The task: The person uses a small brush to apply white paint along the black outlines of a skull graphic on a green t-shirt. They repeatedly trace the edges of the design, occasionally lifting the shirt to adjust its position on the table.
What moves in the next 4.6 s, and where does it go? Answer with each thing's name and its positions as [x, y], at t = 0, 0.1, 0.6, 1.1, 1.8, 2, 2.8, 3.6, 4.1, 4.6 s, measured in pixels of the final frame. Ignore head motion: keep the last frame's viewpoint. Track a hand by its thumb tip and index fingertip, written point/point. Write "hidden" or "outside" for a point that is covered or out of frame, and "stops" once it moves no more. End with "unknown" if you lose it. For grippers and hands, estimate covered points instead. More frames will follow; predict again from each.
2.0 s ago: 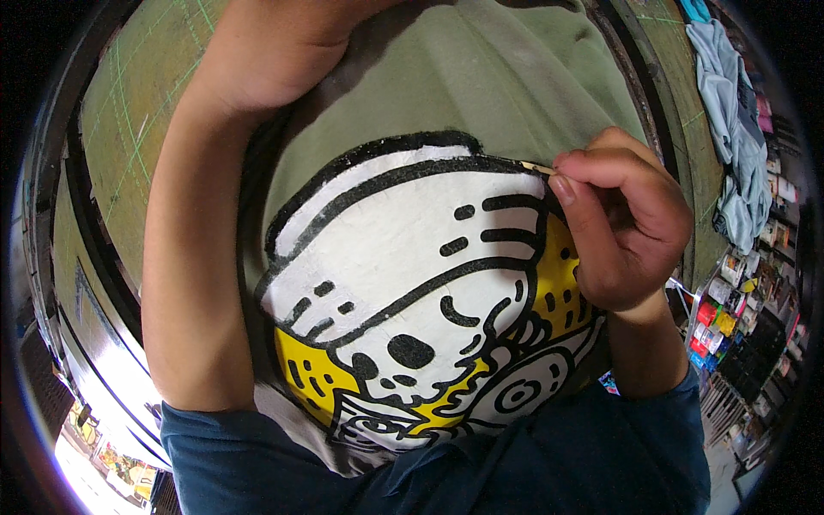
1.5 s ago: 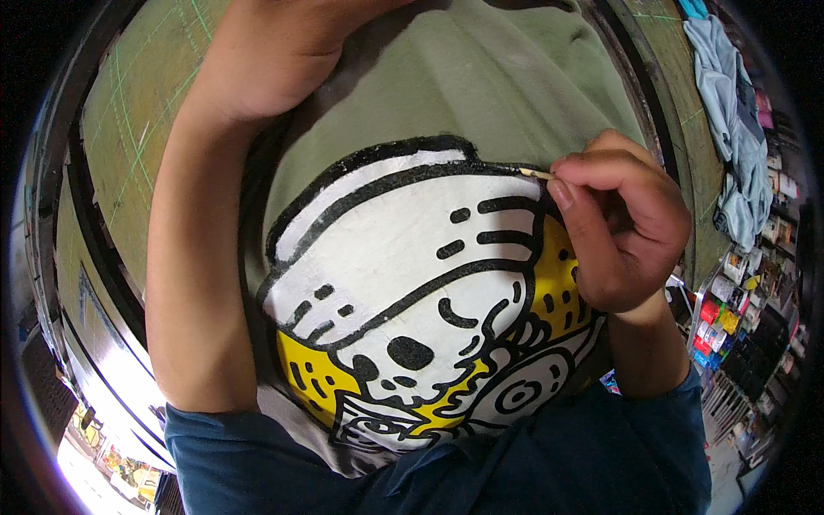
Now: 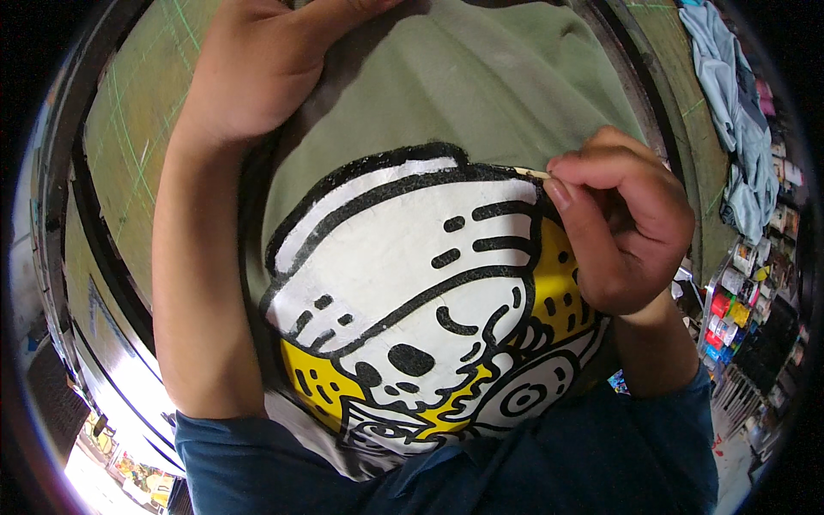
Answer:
green t-shirt with skull graphic: [431, 273] [430, 273] [429, 273] [429, 270] [435, 274] [424, 264] [395, 257] [395, 257] [384, 263] [392, 287]
small thin paintbrush: [530, 173] [529, 175] [524, 170] [566, 156] [605, 100] [601, 68] [608, 49] [734, 178] [717, 267] [704, 248]
left hand: outside outside outside outside [456, 30]/[423, 26] [441, 11]/[407, 11] unknown
right hand: [561, 178]/[558, 180] [559, 179]/[555, 180] [557, 177]/[555, 178] [591, 162]/[586, 148] [619, 119]/[605, 95] [622, 96]/[605, 74] [629, 71]/[612, 71] [735, 186]/[714, 185] [719, 283]/[703, 262] [706, 261]/[696, 252]

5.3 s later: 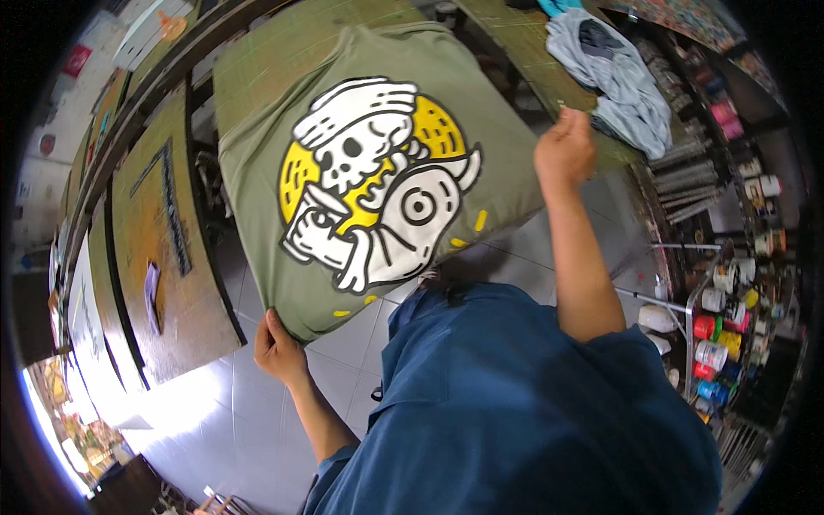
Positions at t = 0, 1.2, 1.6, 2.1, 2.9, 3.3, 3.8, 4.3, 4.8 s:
green t-shirt with skull graphic: [371, 174] [366, 179] [359, 174] [386, 202] [412, 199] [408, 166] [408, 137] [407, 152] [418, 152]
small thin paintbrush: [563, 106] [584, 108] [592, 105] [638, 129] [603, 156] [619, 172] [524, 125] [463, 130] [455, 146]
left hand: [267, 311]/[275, 311] [236, 318]/[241, 319] [219, 330]/[227, 330] [249, 385]/[259, 386] [354, 337]/[333, 326] [360, 104]/[342, 97] [401, 77]/[402, 88] [410, 96]/[410, 101] [412, 97]/[413, 97]
right hand: [562, 109]/[560, 111] [590, 114]/[582, 115] [598, 109]/[588, 113] [644, 143]/[633, 138] [605, 162]/[597, 165] [621, 178]/[610, 178] [527, 130]/[522, 126] [460, 137]/[463, 128] [460, 154]/[462, 145]

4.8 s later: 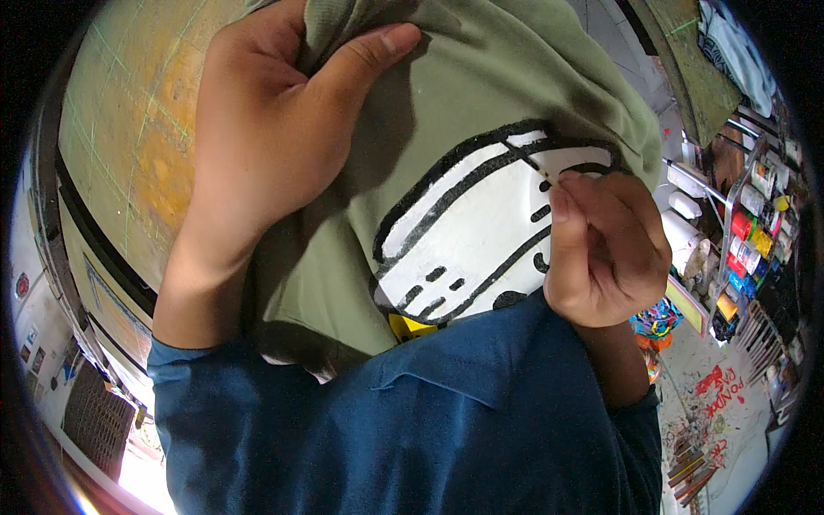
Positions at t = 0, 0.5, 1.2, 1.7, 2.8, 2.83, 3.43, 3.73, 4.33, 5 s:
small thin paintbrush: [541, 171] [522, 183] [518, 182] [514, 187] [525, 198] [526, 200] [528, 184] [530, 184] [526, 185] [522, 184]
left hand: [386, 38]/[383, 29] [383, 39]/[381, 29] [381, 40]/[382, 31] [381, 42]/[381, 29] [381, 51]/[378, 39] [380, 52]/[379, 39] [380, 39]/[380, 31] [387, 40]/[384, 31] [389, 39]/[390, 29] [399, 37]/[399, 36]
right hand: [555, 197]/[562, 180] [531, 214]/[538, 205] [530, 213]/[534, 205] [529, 216]/[531, 206] [532, 224]/[537, 210] [534, 225]/[540, 211] [539, 212]/[542, 207] [540, 209]/[547, 195] [536, 208]/[545, 194] [533, 208]/[538, 191]

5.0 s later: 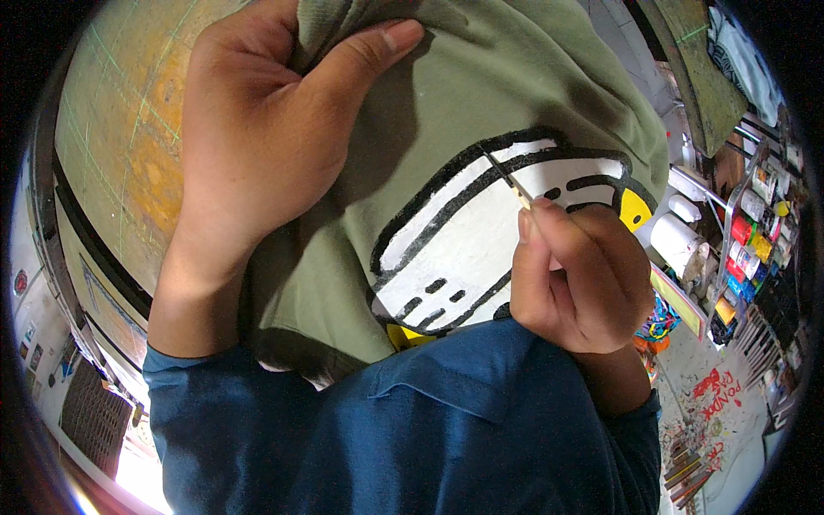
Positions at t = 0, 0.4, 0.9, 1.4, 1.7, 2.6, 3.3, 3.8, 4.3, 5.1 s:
green t-shirt with skull graphic: [451, 191] [450, 192] [450, 191] [445, 192] [448, 193] [442, 193] [427, 200] [433, 198] [426, 199] [438, 198]
small thin paintbrush: [518, 193] [514, 200] [512, 210] [517, 203] [509, 209] [496, 207] [498, 206] [477, 232] [478, 225] [507, 216]
left hand: [388, 37]/[389, 35] [375, 38]/[378, 26] [385, 36]/[387, 31] [399, 39]/[399, 50] [408, 37]/[403, 44] [398, 36]/[399, 41] [404, 34]/[407, 34] [418, 33]/[420, 43] [406, 35]/[413, 36] [411, 37]/[418, 39]
right hand: [529, 218]/[535, 202] [524, 220]/[527, 209] [530, 235]/[527, 226] [518, 233]/[527, 219] [517, 237]/[519, 222] [507, 225]/[510, 215] [502, 235]/[499, 218] [496, 241]/[493, 236] [487, 246]/[483, 241] [516, 235]/[512, 233]

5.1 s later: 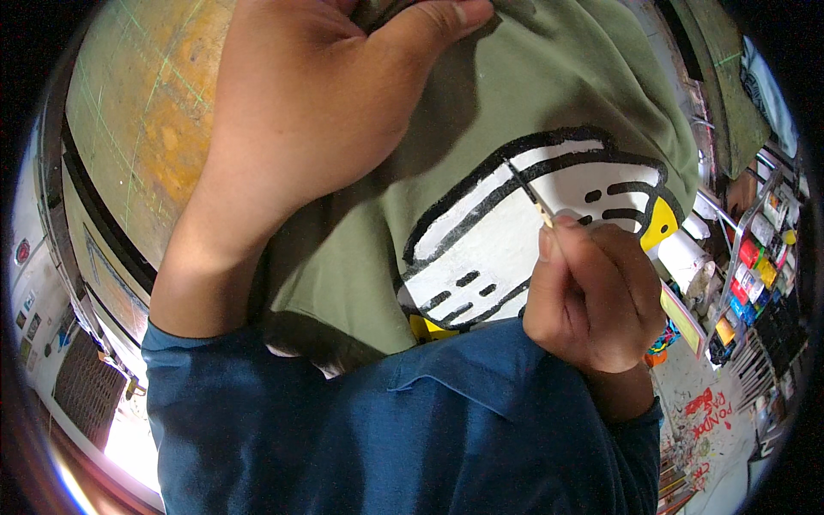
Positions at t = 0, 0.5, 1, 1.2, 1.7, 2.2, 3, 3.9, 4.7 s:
green t-shirt with skull graphic: [478, 187] [474, 184] [492, 184] [492, 182] [490, 183] [489, 184] [486, 184] [463, 209] [463, 203]
small thin paintbrush: [542, 212] [520, 225] [583, 192] [555, 198] [535, 212] [541, 211] [536, 209] [580, 185] [521, 212]
right hand: [548, 233]/[547, 230] [542, 241]/[539, 229] [581, 225]/[592, 209] [563, 225]/[566, 213] [548, 232]/[552, 223] [546, 237]/[546, 224] [536, 233]/[540, 226] [579, 210]/[592, 190] [525, 237]/[536, 246]

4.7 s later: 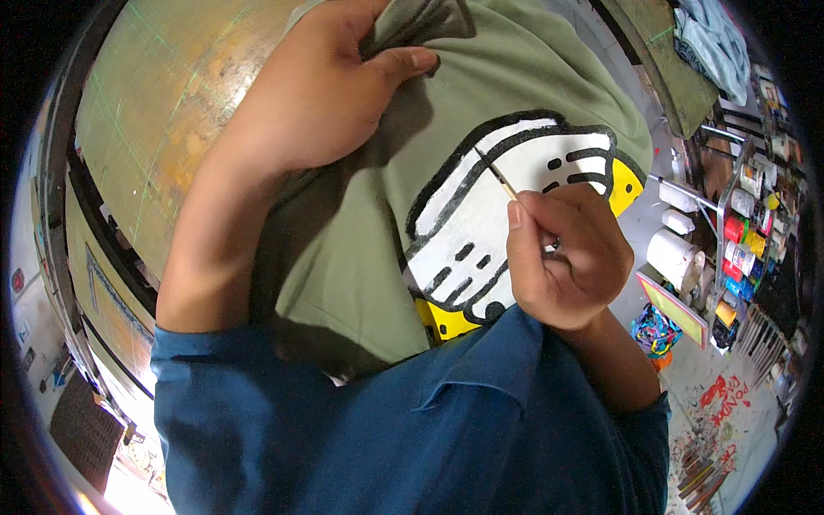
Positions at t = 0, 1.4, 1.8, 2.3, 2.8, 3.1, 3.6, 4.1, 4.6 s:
green t-shirt with skull graphic: [457, 187] [460, 180] [454, 183] [455, 183] [457, 183] [461, 180] [459, 181] [462, 181] [469, 175]
small thin paintbrush: [505, 184] [503, 185] [503, 189] [495, 191] [497, 190] [494, 193] [490, 198] [526, 181] [556, 162]
left hand: [422, 58]/[421, 49] [418, 55]/[422, 44] [422, 53]/[427, 47] [430, 52]/[437, 46] [431, 51]/[437, 46] [442, 50]/[446, 47] [443, 53]/[443, 44] [434, 51]/[439, 47] [413, 39]/[412, 31]
right hand: [512, 207]/[522, 208] [511, 209]/[521, 202] [511, 207]/[523, 193] [506, 206]/[517, 197] [505, 207]/[522, 192] [505, 210]/[522, 197] [501, 211]/[517, 202] [535, 201]/[539, 187] [562, 186]/[563, 178]

